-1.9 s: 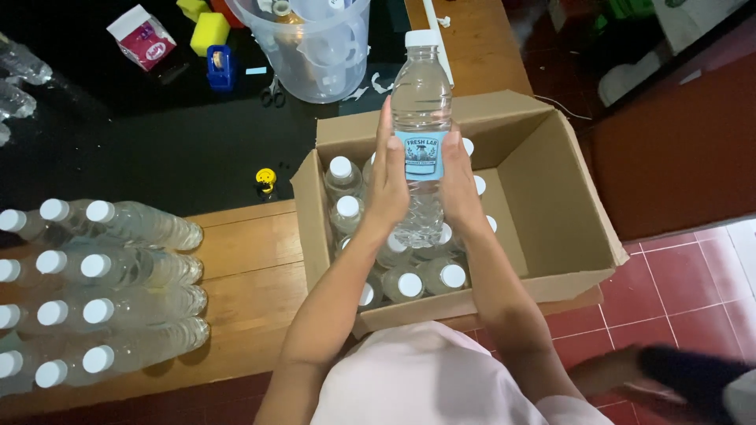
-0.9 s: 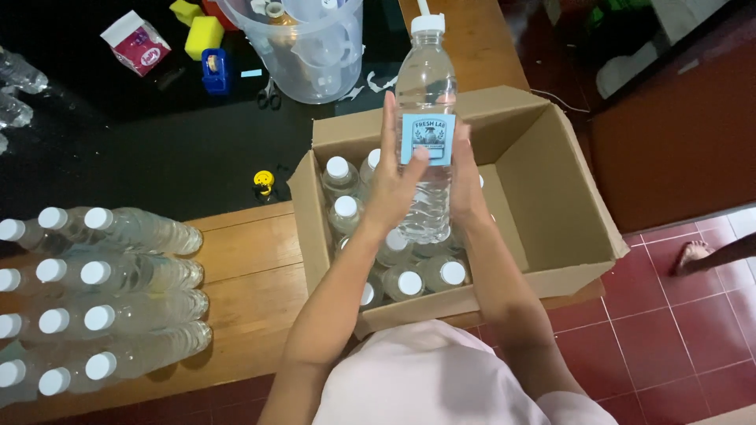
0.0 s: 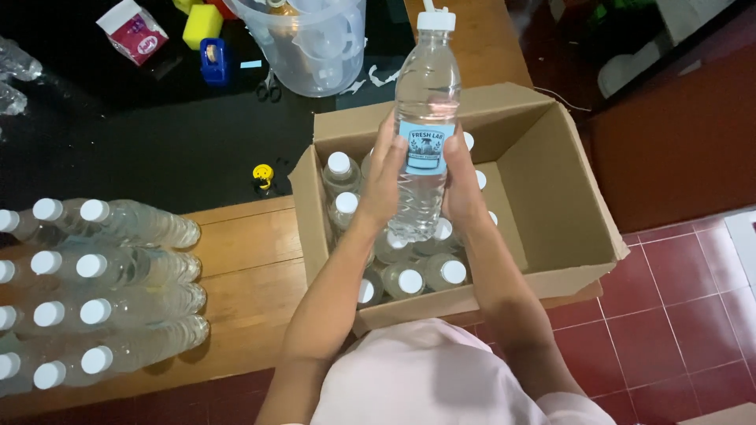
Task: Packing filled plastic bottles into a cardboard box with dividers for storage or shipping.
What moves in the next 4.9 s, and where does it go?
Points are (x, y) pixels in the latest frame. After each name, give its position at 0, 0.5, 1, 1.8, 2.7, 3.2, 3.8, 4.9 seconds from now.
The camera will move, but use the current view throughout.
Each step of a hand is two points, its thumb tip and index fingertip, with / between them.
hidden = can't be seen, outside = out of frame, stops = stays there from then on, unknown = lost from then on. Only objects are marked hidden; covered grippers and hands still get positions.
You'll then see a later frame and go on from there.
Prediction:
clear water bottle with white cap and blue label: (425, 132) (424, 136) (429, 143) (429, 141) (426, 137) (426, 139) (432, 144) (622, 227)
left hand: (403, 139)/(406, 104) (391, 140)/(403, 109) (420, 150)/(415, 118) (397, 141)/(415, 111) (392, 137)/(397, 98) (398, 138)/(400, 99) (417, 152)/(412, 113) (583, 266)/(570, 186)
right hand: (432, 140)/(424, 112) (456, 143)/(422, 128) (411, 157)/(435, 107) (430, 142)/(440, 103) (455, 133)/(438, 100) (428, 142)/(436, 103) (420, 160)/(449, 107) (611, 220)/(660, 154)

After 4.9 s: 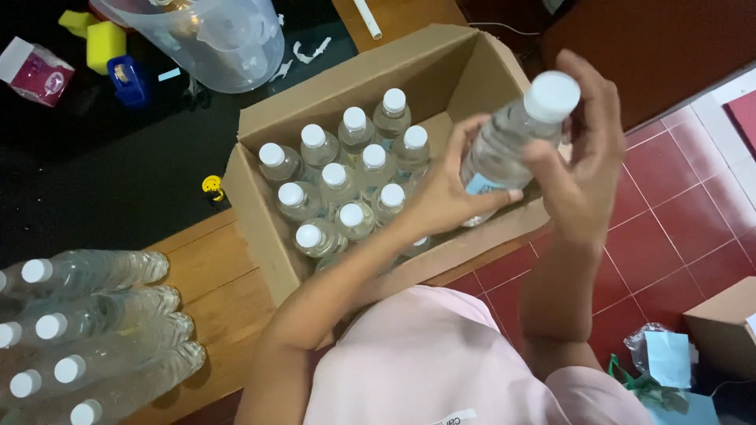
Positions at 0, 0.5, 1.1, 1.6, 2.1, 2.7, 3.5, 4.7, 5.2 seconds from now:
clear water bottle with white cap and blue label: (506, 151) (465, 200) (439, 224) stops
clear water bottle with white cap and blue label: (139, 385) (139, 385) (139, 385) (139, 385) (139, 385) (139, 385) (150, 379) (341, 174) (366, 176)
left hand: (518, 198)/(492, 119) (454, 232)/(458, 167) (440, 243)/(450, 224) (442, 240)/(439, 228) (364, 252)/(364, 223) (145, 419)/outside (188, 357)/(100, 410) (340, 174)/(320, 102) (352, 170)/(354, 109)
right hand: (528, 145)/(559, 60) (471, 198)/(487, 166) (452, 223)/(455, 209) (441, 224)/(448, 207) (376, 232)/(363, 202) (120, 406)/(110, 391) outside/(77, 396) (295, 51)/(305, 43) (320, 47)/(340, 51)

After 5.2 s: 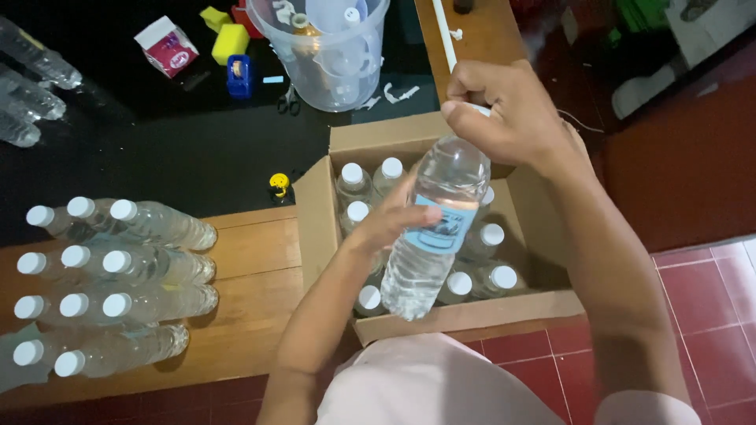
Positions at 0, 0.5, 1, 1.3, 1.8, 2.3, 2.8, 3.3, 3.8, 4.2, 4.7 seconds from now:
clear water bottle with white cap and blue label: (438, 218) (428, 205) (418, 228) (420, 216) (426, 228) (422, 229) (428, 238) (426, 235) (429, 243) (418, 234) (423, 165)
left hand: (439, 211)/(447, 159) (460, 201)/(431, 145) (400, 204)/(457, 211) (435, 203)/(432, 155) (421, 216)/(447, 188) (434, 221)/(433, 170) (423, 240)/(457, 201) (448, 240)/(446, 175) (423, 233)/(465, 206) (394, 211)/(468, 210) (425, 162)/(436, 140)
right hand: (451, 108)/(464, 115) (451, 101)/(460, 109) (432, 116)/(443, 127) (444, 108)/(442, 117) (435, 116)/(452, 133) (439, 123)/(443, 134) (439, 127)/(443, 138) (442, 131)/(452, 135) (442, 127)/(457, 140) (477, 134)/(432, 113) (472, 128)/(424, 120)

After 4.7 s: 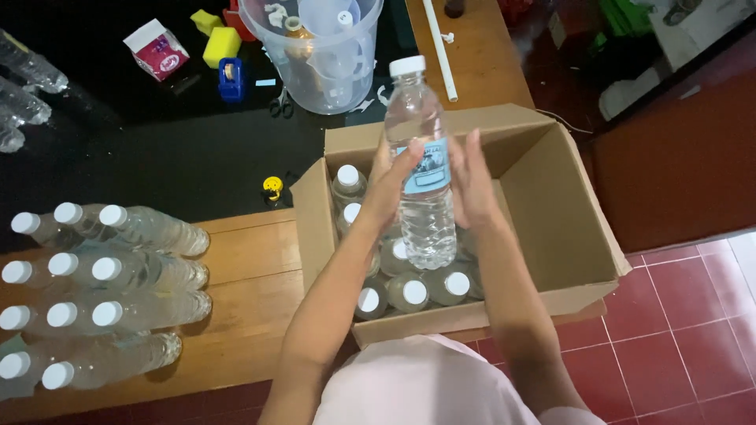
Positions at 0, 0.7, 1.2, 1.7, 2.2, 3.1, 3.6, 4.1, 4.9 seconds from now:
left hand: (425, 161)/(435, 139) (410, 144)/(409, 117) (415, 155)/(401, 122) (383, 146)/(396, 123) (383, 151)/(395, 125) (384, 146)/(387, 117) (405, 151)/(391, 118) (412, 146)/(388, 113) (399, 144)/(385, 112)
right hand: (473, 127)/(423, 120) (419, 167)/(417, 144) (427, 142)/(425, 116) (442, 136)/(418, 121) (433, 141)/(423, 124) (443, 128)/(426, 122) (433, 138)/(426, 120) (412, 155)/(418, 129) (417, 146)/(423, 120)

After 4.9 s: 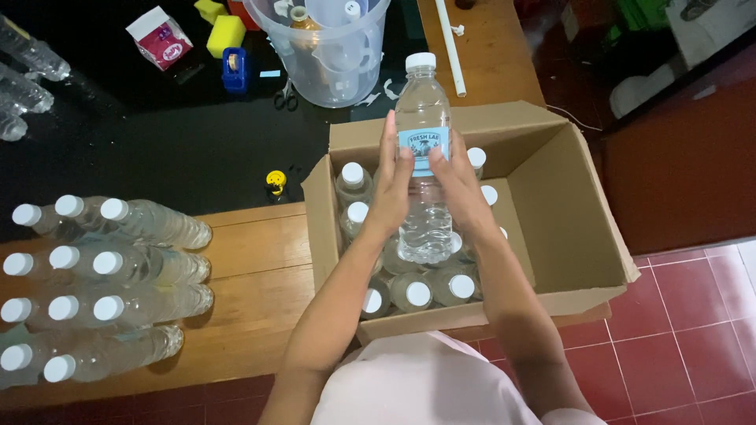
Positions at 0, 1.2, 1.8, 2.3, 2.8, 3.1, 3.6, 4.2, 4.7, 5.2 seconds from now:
left hand: (406, 144)/(392, 109) (414, 159)/(421, 125) (407, 162)/(419, 134) (398, 156)/(417, 128) (396, 153)/(410, 120) (402, 145)/(404, 116) (407, 146)/(405, 122) (402, 145)/(403, 122) (399, 144)/(403, 119) (423, 156)/(412, 119)
right hand: (426, 147)/(432, 118) (444, 154)/(442, 125) (439, 155)/(438, 127) (470, 136)/(443, 125) (463, 146)/(435, 132) (413, 160)/(436, 120) (464, 126)/(433, 126) (452, 134)/(438, 112) (450, 138)/(438, 114) (428, 152)/(431, 122)

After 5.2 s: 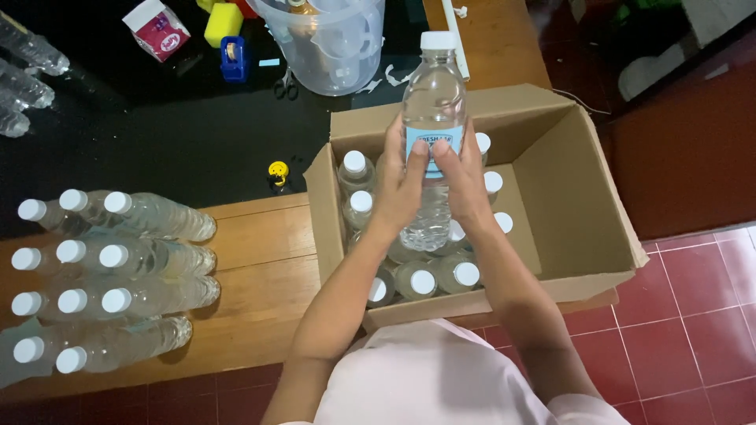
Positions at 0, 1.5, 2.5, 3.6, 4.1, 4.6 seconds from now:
clear water bottle with white cap and blue label: (431, 144) (593, 129) (514, 150) (441, 175) stops
clear water bottle with white cap and yellow label: (164, 296) (164, 296) (164, 296) (164, 296) (157, 297) (185, 293)
left hand: (426, 142)/(414, 104) (606, 159)/(585, 87) (506, 155)/(523, 137) (277, 257)/(275, 225) (163, 326)/(102, 327) (188, 308)/(126, 319)
right hand: (430, 138)/(434, 107) (633, 83)/(648, 77) (512, 140)/(521, 137) (291, 230)/(281, 209) (94, 323)/(93, 301) (115, 326)/(116, 301)

